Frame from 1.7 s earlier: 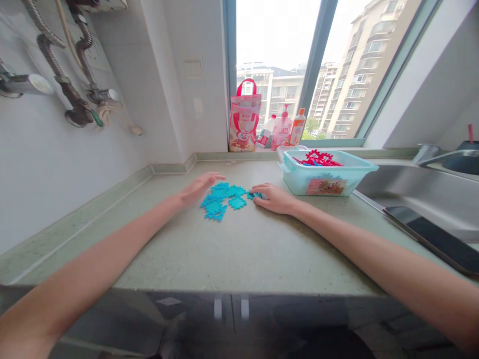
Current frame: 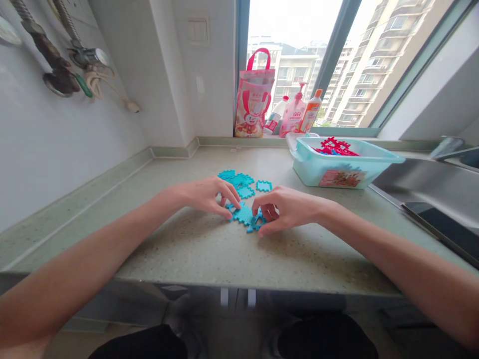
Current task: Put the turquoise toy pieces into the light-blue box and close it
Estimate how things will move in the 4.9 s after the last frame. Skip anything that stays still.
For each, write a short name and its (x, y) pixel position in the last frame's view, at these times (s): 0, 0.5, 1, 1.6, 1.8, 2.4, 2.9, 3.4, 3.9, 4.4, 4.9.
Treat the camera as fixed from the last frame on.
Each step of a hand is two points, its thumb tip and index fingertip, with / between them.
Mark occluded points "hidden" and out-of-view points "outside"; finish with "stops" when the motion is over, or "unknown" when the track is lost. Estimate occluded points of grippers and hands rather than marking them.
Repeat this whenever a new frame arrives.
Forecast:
bunch of turquoise toy pieces: (247, 216) (248, 214) (247, 212) (247, 212) (247, 212) (245, 210) (246, 205) stops
turquoise square frame piece: (263, 185) (263, 185) (263, 185) (263, 185) (263, 185) (263, 185) (263, 185) (263, 185) (263, 185) (277, 169) (246, 201)
left hand: (231, 219)/(241, 213) (237, 220)/(240, 210) (214, 192)/(225, 182) (220, 178)/(219, 182) (229, 178)/(225, 183) (225, 220)/(229, 203) (228, 210)/(226, 205) (228, 207)/(224, 207) (221, 183)/(224, 171) (221, 185)/(217, 175) (238, 182)/(236, 171)
right hand: (258, 235)/(256, 221) (258, 224)/(254, 212) (265, 188)/(263, 188) (257, 194)/(249, 184) (257, 195)/(246, 172) (262, 223)/(257, 205) (266, 209)/(258, 203) (268, 204)/(262, 211) (273, 185)/(265, 175) (275, 176)/(274, 168) (264, 176)/(256, 171)

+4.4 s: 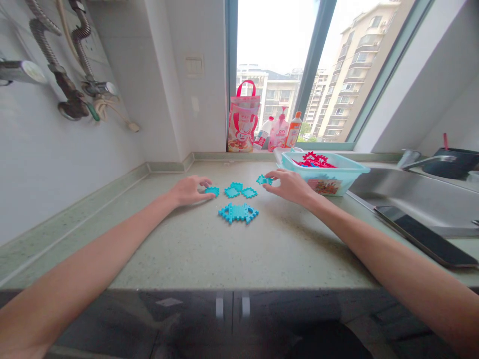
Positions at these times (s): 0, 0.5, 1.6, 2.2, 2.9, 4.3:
turquoise square frame piece: (264, 181) (238, 210) hidden hidden hidden hidden
turquoise square frame piece: (250, 193) (250, 193) (233, 206) hidden hidden hidden
turquoise toothed tile piece: (212, 191) (225, 186) hidden hidden hidden hidden
turquoise toothed tile piece: (236, 186) (236, 186) (236, 186) (236, 186) (232, 201) hidden
left hand: (215, 196)/(212, 187) (230, 193)/(229, 183) (225, 191)/(223, 183) (222, 189)/(228, 180) (227, 202)/(231, 200) (236, 219)/(233, 206)
right hand: (264, 187)/(263, 180) (254, 187)/(247, 183) (240, 201)/(237, 200) (243, 188)/(242, 176) (241, 206)/(238, 204) (244, 220)/(233, 199)

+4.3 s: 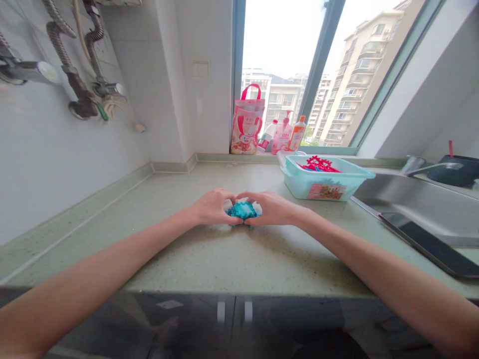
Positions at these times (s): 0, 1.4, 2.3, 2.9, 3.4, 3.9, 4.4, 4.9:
left hand: (239, 221)/(237, 208) (238, 223)/(241, 209) (238, 222)/(241, 207) (238, 223)/(243, 208) (238, 222)/(240, 211) (243, 224)/(242, 211) (215, 175)/(223, 180) (216, 177)/(224, 184)
right hand: (247, 222)/(236, 201) (255, 220)/(251, 211) (255, 222)/(250, 211) (251, 222)/(244, 207) (248, 222)/(244, 207) (245, 223)/(245, 208) (243, 228)/(232, 193) (245, 221)/(234, 189)

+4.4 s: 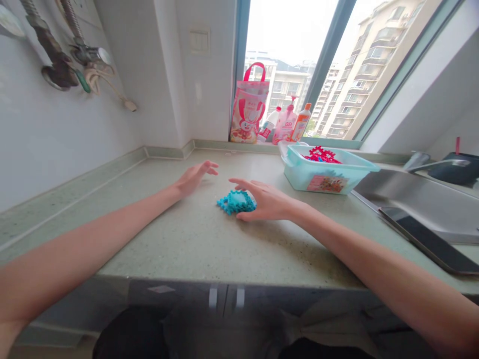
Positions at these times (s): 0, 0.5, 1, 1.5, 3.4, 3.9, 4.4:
light-blue plastic box: (327, 172) (327, 172) (327, 172) (327, 172) (327, 172) (327, 172) (275, 167)
bunch of turquoise toy pieces: (236, 203) (237, 199) (286, 152) (346, 148) hidden (243, 152) (243, 152)
left hand: (210, 161)/(219, 168) (212, 163)/(220, 172) (214, 165)/(220, 176) (216, 166)/(221, 176) (222, 172)/(222, 182) (221, 172)/(223, 181) (206, 158)/(211, 154)
right hand: (238, 218)/(229, 181) (241, 210)/(231, 177) (280, 165)/(281, 133) (333, 157)/(348, 137) (305, 151)/(305, 163) unknown

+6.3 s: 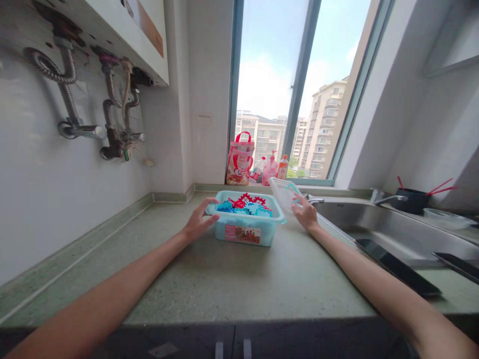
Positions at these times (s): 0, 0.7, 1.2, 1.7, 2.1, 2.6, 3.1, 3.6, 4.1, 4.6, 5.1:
light-blue plastic box: (246, 220) (254, 228) (255, 228) (242, 227) (240, 227) (241, 225) (242, 229) stops
translucent white lid with turquoise handle: (288, 197) (251, 208) (255, 211) (241, 209) (240, 209) (241, 207) (242, 211) stops
left hand: (220, 215)/(219, 205) (200, 203)/(212, 190) (227, 226)/(229, 204) (221, 229)/(213, 211) (205, 227)/(208, 198) (201, 201)/(207, 190) (200, 196)/(213, 188) (211, 202)/(219, 197) (211, 205)/(215, 196) stops
right hand: (293, 203)/(294, 193) (281, 208)/(270, 208) (285, 204)/(276, 209) (277, 203)/(266, 195) (270, 220)/(263, 208) (273, 213)/(267, 197) (278, 200)/(269, 192) (273, 205)/(263, 196) (272, 209)/(265, 203) stops

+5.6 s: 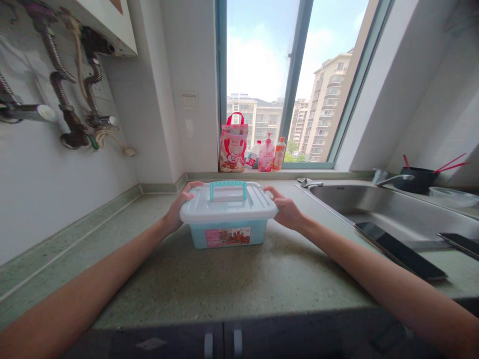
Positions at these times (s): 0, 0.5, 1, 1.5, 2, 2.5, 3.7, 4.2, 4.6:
translucent white lid with turquoise handle: (228, 201) (228, 200) (228, 199) (228, 199) (228, 199) (227, 200) (303, 150) (288, 179) (282, 178)
left hand: (194, 195)/(202, 186) (189, 196)/(201, 187) (194, 199)/(201, 193) (194, 199)/(199, 198) (195, 199)/(194, 202) (195, 198)/(194, 203) (198, 199)/(204, 196) (198, 201)/(205, 196) unknown
right hand: (271, 205)/(265, 192) (267, 206)/(265, 192) (267, 195)/(265, 191) (260, 198)/(244, 199) (260, 201)/(241, 192) (258, 201)/(238, 195) (301, 171)/(313, 155) (284, 188)/(291, 176) (278, 185)/(282, 175)

